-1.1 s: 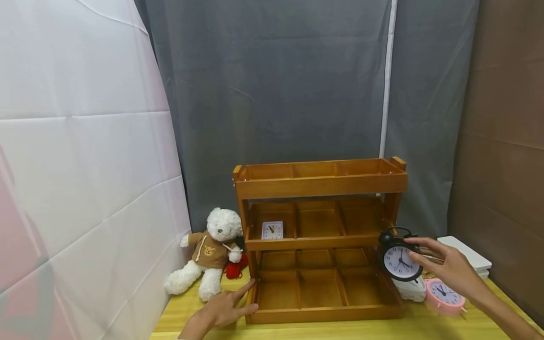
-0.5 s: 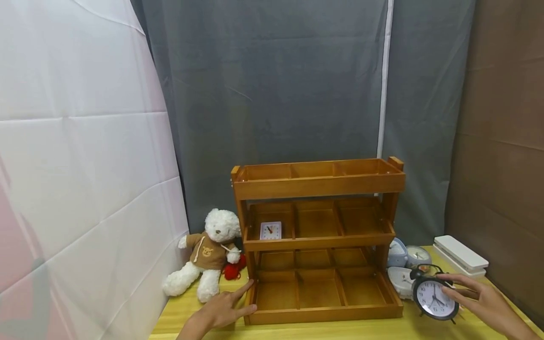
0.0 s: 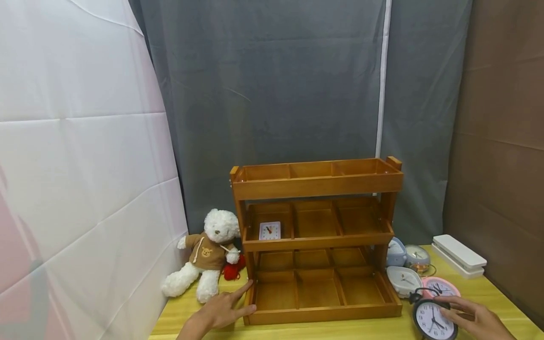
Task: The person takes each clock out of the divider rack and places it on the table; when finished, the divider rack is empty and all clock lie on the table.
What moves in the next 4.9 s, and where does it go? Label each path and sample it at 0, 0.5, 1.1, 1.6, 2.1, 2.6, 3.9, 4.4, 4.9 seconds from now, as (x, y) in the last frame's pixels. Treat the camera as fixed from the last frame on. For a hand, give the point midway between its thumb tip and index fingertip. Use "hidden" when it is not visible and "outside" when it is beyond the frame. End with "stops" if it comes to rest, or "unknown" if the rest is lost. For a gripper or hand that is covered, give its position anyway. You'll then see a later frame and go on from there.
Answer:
black round twin-bell alarm clock: (434, 320) (423, 322) stops
right hand: (422, 305) (414, 310) (412, 308) (414, 307) (409, 293) (396, 279) (314, 232) (276, 224) (257, 221)

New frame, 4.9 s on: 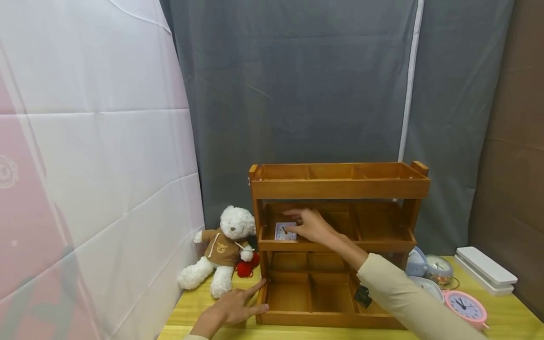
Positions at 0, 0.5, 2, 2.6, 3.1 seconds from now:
small square lavender clock: (286, 231) (286, 232) (317, 237) (363, 259) (414, 277)
right hand: (273, 221) (269, 225) (303, 227) (347, 248) (392, 265)

